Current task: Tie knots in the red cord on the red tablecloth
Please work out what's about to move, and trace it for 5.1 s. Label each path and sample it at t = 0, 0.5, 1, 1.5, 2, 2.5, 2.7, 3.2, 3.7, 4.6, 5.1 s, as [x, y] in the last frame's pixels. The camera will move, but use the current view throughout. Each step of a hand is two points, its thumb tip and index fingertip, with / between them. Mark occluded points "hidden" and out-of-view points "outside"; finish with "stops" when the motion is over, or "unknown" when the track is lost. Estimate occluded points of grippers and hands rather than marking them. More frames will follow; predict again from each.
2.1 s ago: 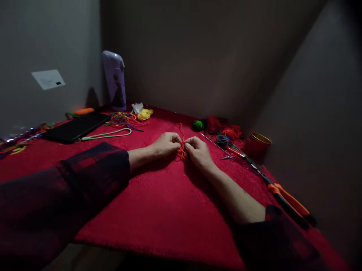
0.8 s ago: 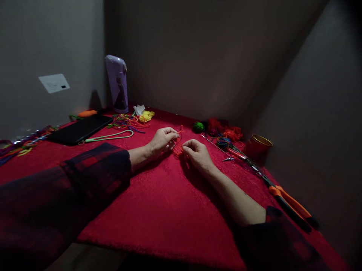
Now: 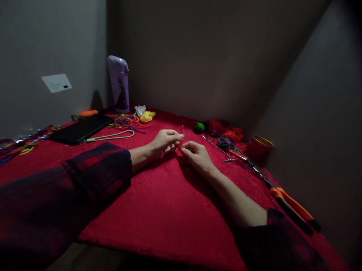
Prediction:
left hand: [183, 137]/[180, 141] [179, 143]/[181, 142] [182, 144]/[182, 142] [181, 145]/[182, 143] [178, 146]/[180, 143] [183, 144]/[182, 143] [183, 145]/[182, 143] [183, 146]/[182, 143] [182, 146]/[183, 144] [183, 146]/[182, 144] [180, 140]/[180, 137]
right hand: [180, 148]/[182, 152] [186, 140]/[183, 148] [183, 145]/[183, 150] [184, 146]/[184, 150] [183, 148]/[185, 151] [182, 148]/[184, 152] [181, 148]/[184, 152] [185, 148]/[186, 150] [185, 148]/[186, 149] [183, 148]/[186, 148] [188, 140]/[189, 154]

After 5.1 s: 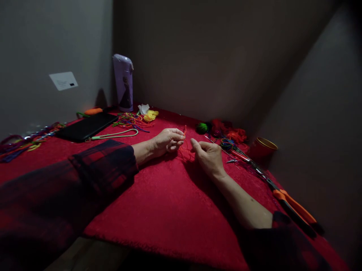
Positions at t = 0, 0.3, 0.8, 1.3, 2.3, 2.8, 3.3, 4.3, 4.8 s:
red cord: [186, 148] [187, 149] [188, 150] [189, 148] [187, 148] [188, 144] [186, 152] [188, 156] [185, 154]
left hand: [183, 139]/[183, 136] [187, 142]/[187, 139] [188, 141]/[185, 140] [189, 148]/[189, 146] [184, 144]/[186, 146] [187, 164]/[193, 169] [222, 201]/[198, 200] [188, 149]/[185, 151] [185, 147]/[186, 149]
right hand: [192, 140]/[192, 154] [198, 137]/[200, 152] [200, 135]/[199, 142] [187, 142]/[189, 147] [187, 144]/[193, 152] [189, 149]/[194, 153] [188, 148]/[191, 151] [187, 150]/[192, 154] [180, 159]/[185, 163]

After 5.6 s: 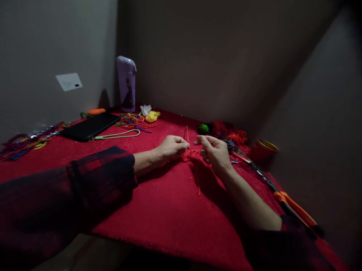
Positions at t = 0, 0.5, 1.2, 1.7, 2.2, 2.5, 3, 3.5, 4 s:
red cord: [189, 154] [190, 154] [189, 155] [188, 150] [186, 151] [189, 164] stops
left hand: [189, 145]/[187, 147] [189, 150]/[188, 150] [184, 149]/[186, 151] [195, 169]/[196, 174] [206, 179]/[198, 182] [193, 147]/[192, 150] [186, 145]/[187, 144] [186, 146]/[186, 144] [187, 148]/[187, 145]
right hand: [200, 136]/[195, 140] [189, 145]/[191, 152] [186, 147]/[195, 155] [187, 148]/[194, 156] [188, 151]/[191, 154] [188, 151]/[191, 156] [185, 152]/[188, 156] stops

